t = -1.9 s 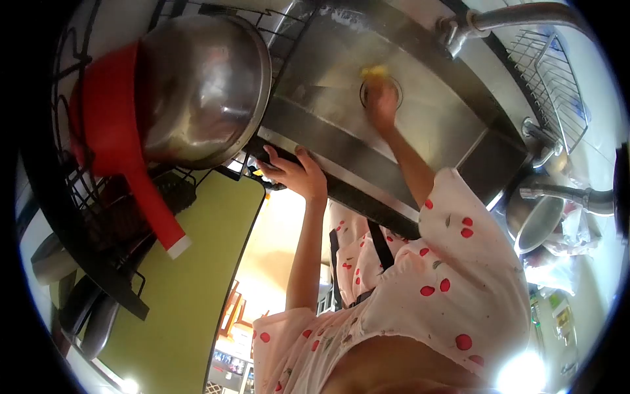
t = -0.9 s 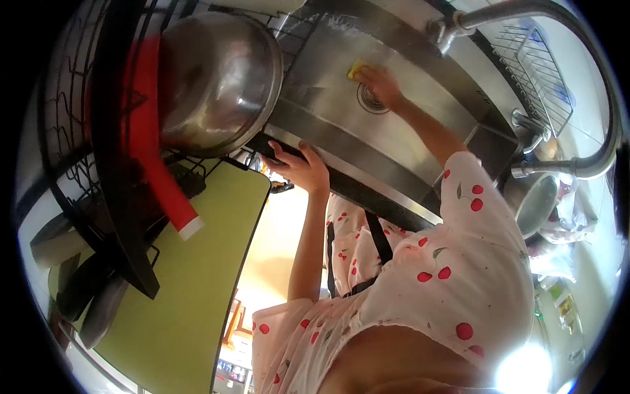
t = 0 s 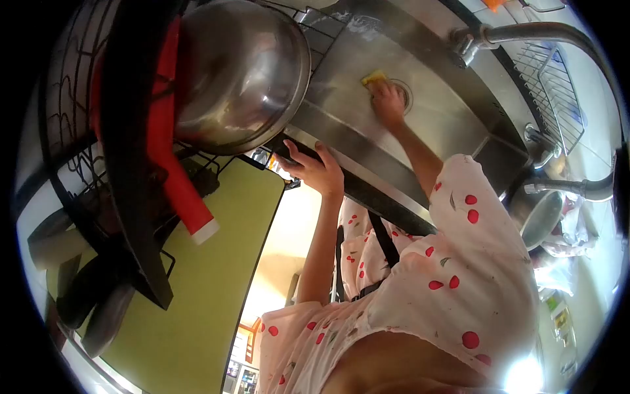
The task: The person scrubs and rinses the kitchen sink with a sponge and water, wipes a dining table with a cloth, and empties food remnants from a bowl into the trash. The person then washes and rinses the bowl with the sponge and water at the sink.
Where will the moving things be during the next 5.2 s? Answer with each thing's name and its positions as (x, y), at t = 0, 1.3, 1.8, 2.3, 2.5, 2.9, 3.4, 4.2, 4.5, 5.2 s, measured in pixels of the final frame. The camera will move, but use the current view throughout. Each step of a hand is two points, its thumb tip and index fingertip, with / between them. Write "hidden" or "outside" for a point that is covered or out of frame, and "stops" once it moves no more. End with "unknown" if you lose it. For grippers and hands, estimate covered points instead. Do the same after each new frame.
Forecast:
yellow and green sponge: (374, 79) (368, 71) (373, 73) (407, 104) (449, 160) (456, 172) (451, 168) (444, 171) (442, 174) (472, 193)
left hand: (317, 144)/(286, 142) (319, 144)/(287, 143) (318, 146)/(287, 145) (380, 128)/(374, 117) (360, 89)/(351, 86) (363, 91)/(350, 86) (365, 91)/(349, 84) (368, 92)/(350, 84) (362, 91)/(348, 82) (453, 60)/(452, 45)
right hand: (376, 97)/(372, 85) (369, 99)/(364, 87) (375, 92)/(370, 80) (416, 118)/(415, 106) (456, 169)/(459, 153) (463, 183)/(467, 169) (456, 179)/(461, 165) (450, 181)/(454, 167) (449, 184)/(453, 170) (485, 193)/(474, 180)

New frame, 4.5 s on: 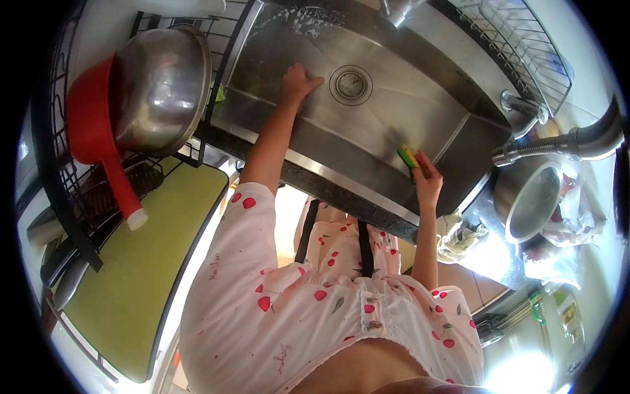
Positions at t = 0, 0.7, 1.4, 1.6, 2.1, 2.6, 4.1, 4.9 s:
yellow and green sponge: (408, 158) (430, 164) (451, 127) (454, 132) (463, 147) (448, 141) (448, 145) (448, 148)
left hand: (317, 80)/(302, 74) (360, 20)/(365, 6) (440, 123)/(446, 131) (460, 122)/(471, 141) (467, 122)/(483, 150) (458, 124)/(463, 136) (462, 138)/(470, 142) (464, 132)/(470, 143)
right hand: (416, 168)/(421, 152) (450, 174)/(434, 159) (476, 123)/(464, 118) (453, 121)/(451, 128) (493, 183)/(490, 160) (483, 192)/(467, 171) (471, 203)/(453, 183) (465, 199)/(445, 183)

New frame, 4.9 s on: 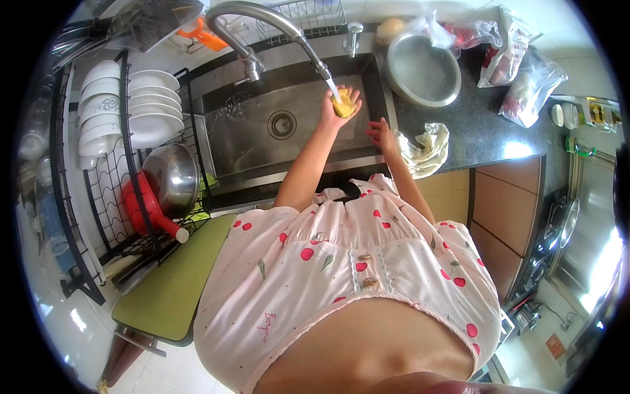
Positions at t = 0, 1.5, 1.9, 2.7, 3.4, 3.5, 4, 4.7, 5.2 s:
yellow and green sponge: (343, 103) (366, 103) (345, 85) (277, 36) stops
flexible metal faucet: (261, 12) (261, 12) (261, 12) (261, 12) (235, 57) (235, 56) (238, 61) (241, 78) (314, 80)
left hand: (331, 86)/(341, 88) (260, 99)/(260, 101) (262, 134)/(263, 135) (260, 165)/(259, 166) stops
right hand: (383, 118)/(369, 124) (357, 99)/(356, 104) (368, 85)/(369, 94) outside (322, 62)/(331, 54) (323, 59)/(331, 51) (327, 62)/(333, 53) (318, 68)/(337, 74) (304, 72)/(313, 77)

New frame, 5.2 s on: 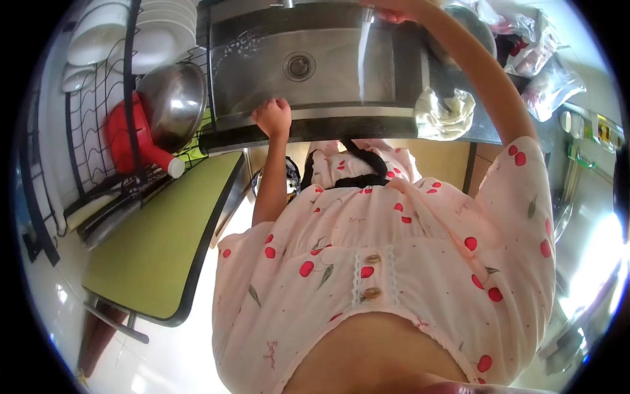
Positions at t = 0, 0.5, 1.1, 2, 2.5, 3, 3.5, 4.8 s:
flexible metal faucet: (369, 12) outside outside outside outside outside stops
right hand: (359, 2)/(368, 9) outside/(343, 1) outside outside outside outside outside outside

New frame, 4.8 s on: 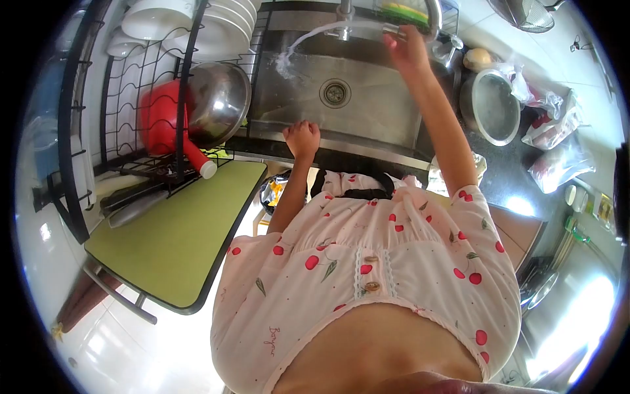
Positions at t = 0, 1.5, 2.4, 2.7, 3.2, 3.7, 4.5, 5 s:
flexible metal faucet: (434, 12) (434, 11) (343, 31) (413, 40) (422, 42) outside stops
left hand: (310, 124)/(308, 128) (311, 124)/(309, 128) (312, 126)/(308, 130) (313, 125)/(309, 126) (324, 89)/(324, 88) (336, 26)/(332, 32) (303, 132)/(297, 124) (343, 103)/(331, 80)
right hand: (402, 27)/(394, 30) (412, 37)/(411, 45) (409, 38)/(412, 47) (401, 45)/(408, 60) (420, 77)/(430, 68) (411, 160)/(409, 155) (333, 107)/(335, 99) (337, 95)/(337, 93)

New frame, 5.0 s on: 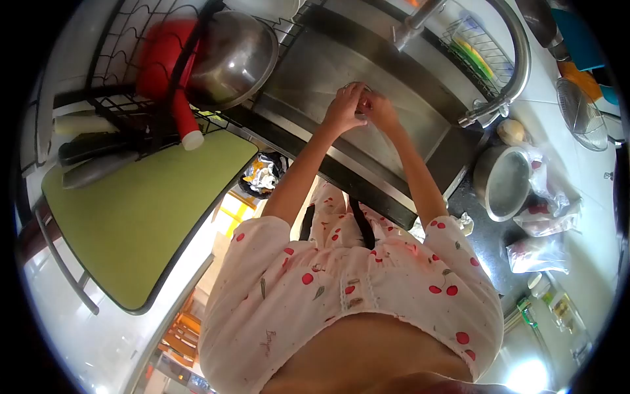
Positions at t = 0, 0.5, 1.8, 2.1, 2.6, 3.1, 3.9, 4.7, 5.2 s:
metal sink strainer basket: (362, 101) (358, 92) (331, 128) (269, 196) (262, 175) (277, 171) (253, 217) (356, 98) (356, 98)
left hand: (365, 116)/(364, 88) (363, 105)/(354, 73) (311, 153)/(290, 133) (268, 252)/(256, 248) (368, 315)/(370, 315) (363, 316)/(365, 318) (329, 282)/(332, 283) (291, 285)/(290, 282) (274, 227)/(276, 224)
right hand: (362, 104)/(363, 102) (357, 112)/(364, 83) (307, 172)/(322, 131) (255, 228)/(247, 202) (257, 188)/(251, 177) (274, 182)/(266, 172) (244, 229)/(232, 209) (356, 119)/(361, 106) (428, 227)/(456, 224)

